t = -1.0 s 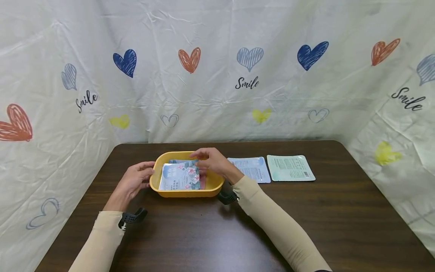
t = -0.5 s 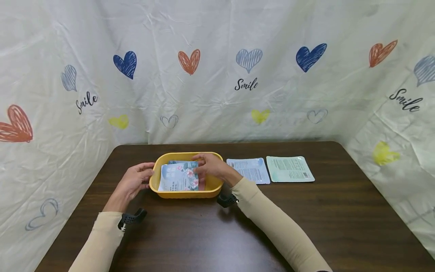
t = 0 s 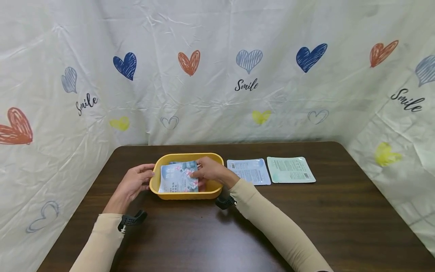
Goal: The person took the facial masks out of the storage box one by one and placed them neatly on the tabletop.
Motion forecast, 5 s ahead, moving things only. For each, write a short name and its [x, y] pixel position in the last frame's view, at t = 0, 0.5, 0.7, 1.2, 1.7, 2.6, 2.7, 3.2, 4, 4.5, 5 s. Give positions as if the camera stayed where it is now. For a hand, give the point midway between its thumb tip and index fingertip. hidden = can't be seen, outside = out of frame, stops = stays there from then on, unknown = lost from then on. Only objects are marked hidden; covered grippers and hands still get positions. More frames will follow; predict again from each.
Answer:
blue floral facial mask packet: [179, 177] [180, 174] [183, 172] [196, 168] [206, 166] [227, 169] [230, 170] [240, 175] [251, 194] [252, 200] [252, 202]
right hand: [195, 176] [197, 168] [201, 166] [214, 162] [225, 161] [249, 163] [253, 164] [263, 169] [274, 186] [276, 191] [278, 192]

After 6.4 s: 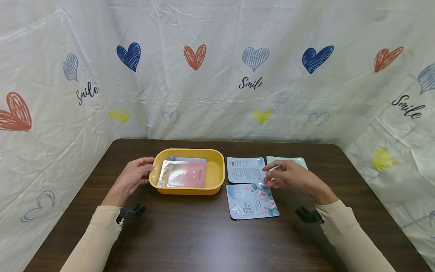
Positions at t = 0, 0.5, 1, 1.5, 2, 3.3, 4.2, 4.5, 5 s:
right hand: [273, 173] [257, 163] [244, 158] [233, 156] [221, 155] [203, 157] [201, 161] [205, 156] [201, 160]

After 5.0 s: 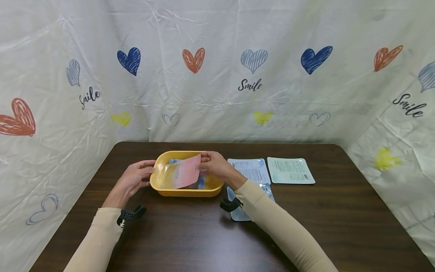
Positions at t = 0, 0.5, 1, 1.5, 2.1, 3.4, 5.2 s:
pink and silver facial mask packet: [180, 173] [179, 174] [183, 172] [189, 169] [205, 166] [243, 171] [297, 194]
right hand: [201, 162] [196, 169] [198, 167] [207, 162] [225, 159] [262, 163] [323, 189]

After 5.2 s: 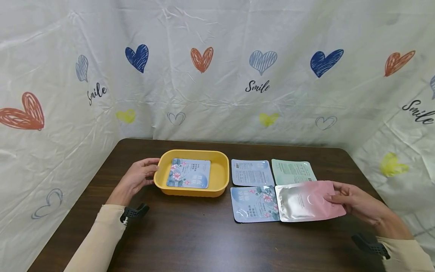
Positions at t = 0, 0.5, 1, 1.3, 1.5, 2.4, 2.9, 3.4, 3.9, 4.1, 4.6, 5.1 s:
pink and silver facial mask packet: [309, 201] [311, 206] [320, 210] stops

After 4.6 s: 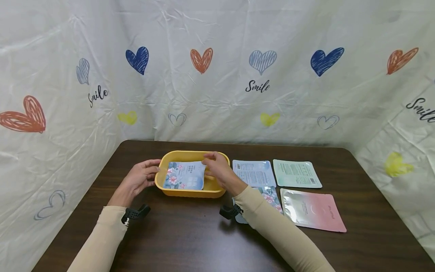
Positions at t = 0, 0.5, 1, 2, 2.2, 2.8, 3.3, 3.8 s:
blue floral facial mask packet: [185, 175] [182, 175] [182, 174] [202, 167] [208, 167] [229, 176] [240, 185] [251, 194]
right hand: [208, 159] [202, 166] [196, 171] [223, 160] [230, 161] [250, 170] [263, 180] [273, 188]

